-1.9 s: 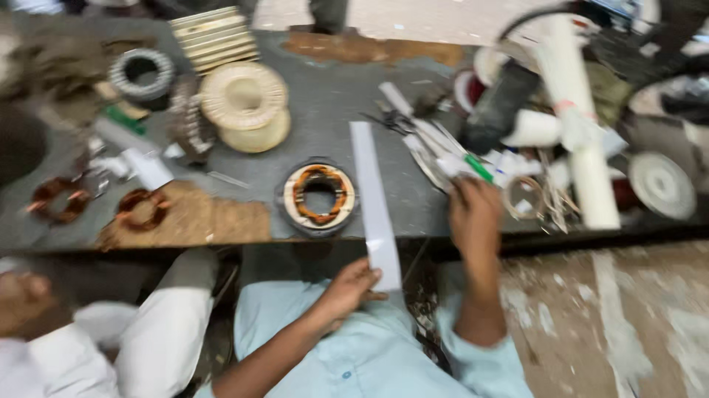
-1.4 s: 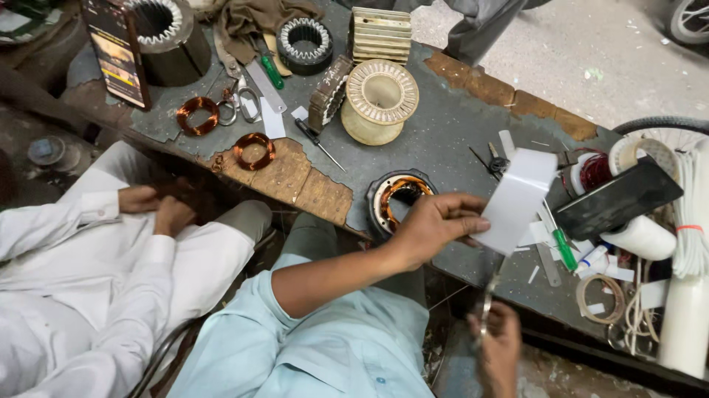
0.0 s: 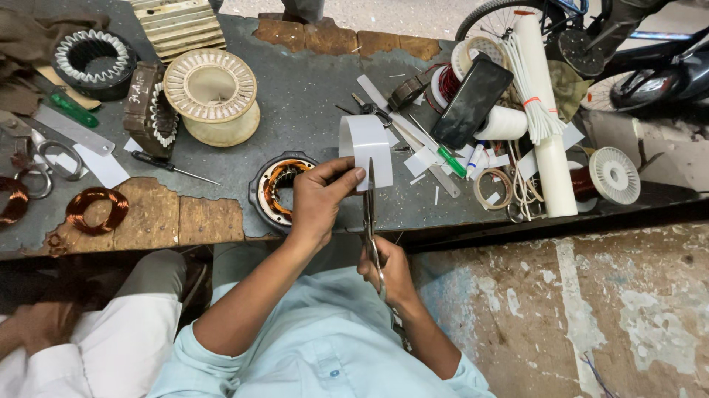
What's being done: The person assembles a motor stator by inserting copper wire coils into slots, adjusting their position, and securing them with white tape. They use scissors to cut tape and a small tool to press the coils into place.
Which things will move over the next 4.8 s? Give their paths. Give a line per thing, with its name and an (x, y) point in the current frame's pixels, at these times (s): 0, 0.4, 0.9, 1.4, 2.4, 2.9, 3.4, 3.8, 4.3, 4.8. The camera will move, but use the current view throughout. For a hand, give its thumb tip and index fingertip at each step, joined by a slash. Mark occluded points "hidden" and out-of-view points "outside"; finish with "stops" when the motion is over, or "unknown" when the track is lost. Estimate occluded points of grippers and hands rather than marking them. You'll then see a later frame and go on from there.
white insulation strip: (366, 138) (366, 135) (357, 128) (355, 127) (353, 134) (358, 138) (355, 174) (352, 188) (338, 189) (325, 262)
large steel scissors: (370, 227) (366, 230) (364, 224) (364, 225) (363, 220) (365, 217) (366, 215) (362, 211) (357, 206) (339, 175)
left hand: (360, 173)/(362, 162) (355, 161)/(357, 149) (351, 156)/(351, 143) (348, 154)/(348, 143) (345, 151)/(347, 139) (347, 148)/(347, 134) (348, 144)/(348, 128) (344, 144)/(345, 128) (326, 140)/(326, 123) (311, 233)/(313, 217)
right hand: (356, 262)/(364, 263) (353, 270)/(362, 260) (353, 265)/(362, 258) (350, 263)/(360, 256) (351, 262)/(360, 251) (354, 257)/(359, 247) (346, 257)/(356, 238) (349, 244)/(351, 239) (349, 230)/(351, 218) (343, 211)/(360, 199)

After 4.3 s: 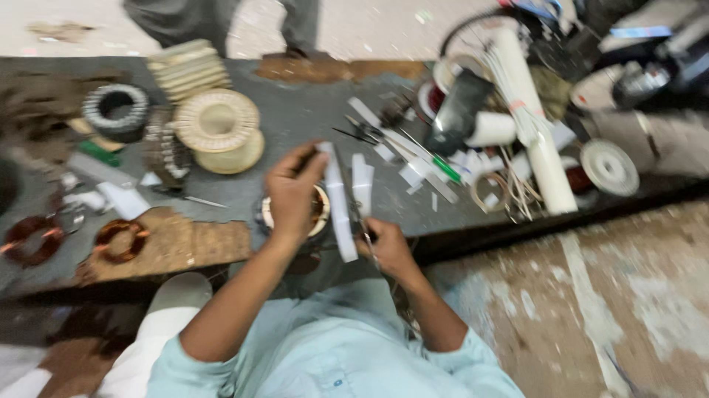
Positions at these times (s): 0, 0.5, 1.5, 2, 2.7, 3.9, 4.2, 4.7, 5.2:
white insulation strip: (338, 202) (332, 272) (357, 267) (352, 199) (349, 244) (337, 225) (336, 231) (343, 208) (331, 181)
large steel scissors: (360, 219) (343, 190) (370, 177) stops
motor stator with copper windings: (297, 210) (297, 210) (297, 210) (302, 213) (304, 216) (299, 210) (300, 204) (309, 210) (311, 213)
left hand: (323, 158)/(322, 143) (316, 246)/(317, 230) (336, 265)/(335, 255) (304, 198)/(306, 182) (301, 194)/(306, 183) (322, 215)/(321, 187) (328, 232)/(334, 192) (297, 195)/(288, 184) (307, 195)/(315, 184)
right hand: (354, 243)/(356, 231) (347, 225)/(362, 212) (370, 240)/(360, 223) (348, 198)/(343, 184) (334, 192)/(339, 196) (339, 224)/(343, 219) (334, 240)/(335, 224) (347, 219)/(336, 199) (339, 172)/(337, 168)

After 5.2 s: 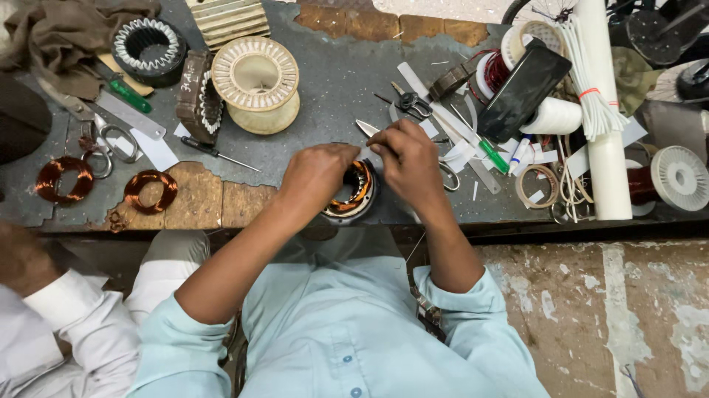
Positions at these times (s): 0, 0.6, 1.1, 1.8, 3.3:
white insulation strip: (369, 156) (381, 184) (371, 211) (382, 188) (382, 197)
left hand: (341, 167)/(351, 157) (366, 198)/(360, 157) (367, 206)/(371, 167) (342, 178)/(343, 160) (368, 208)/(372, 166)
right hand: (379, 147)/(377, 142) (389, 180)/(388, 171) (371, 218)/(375, 211) (395, 194)/(382, 173) (393, 211)/(395, 204)

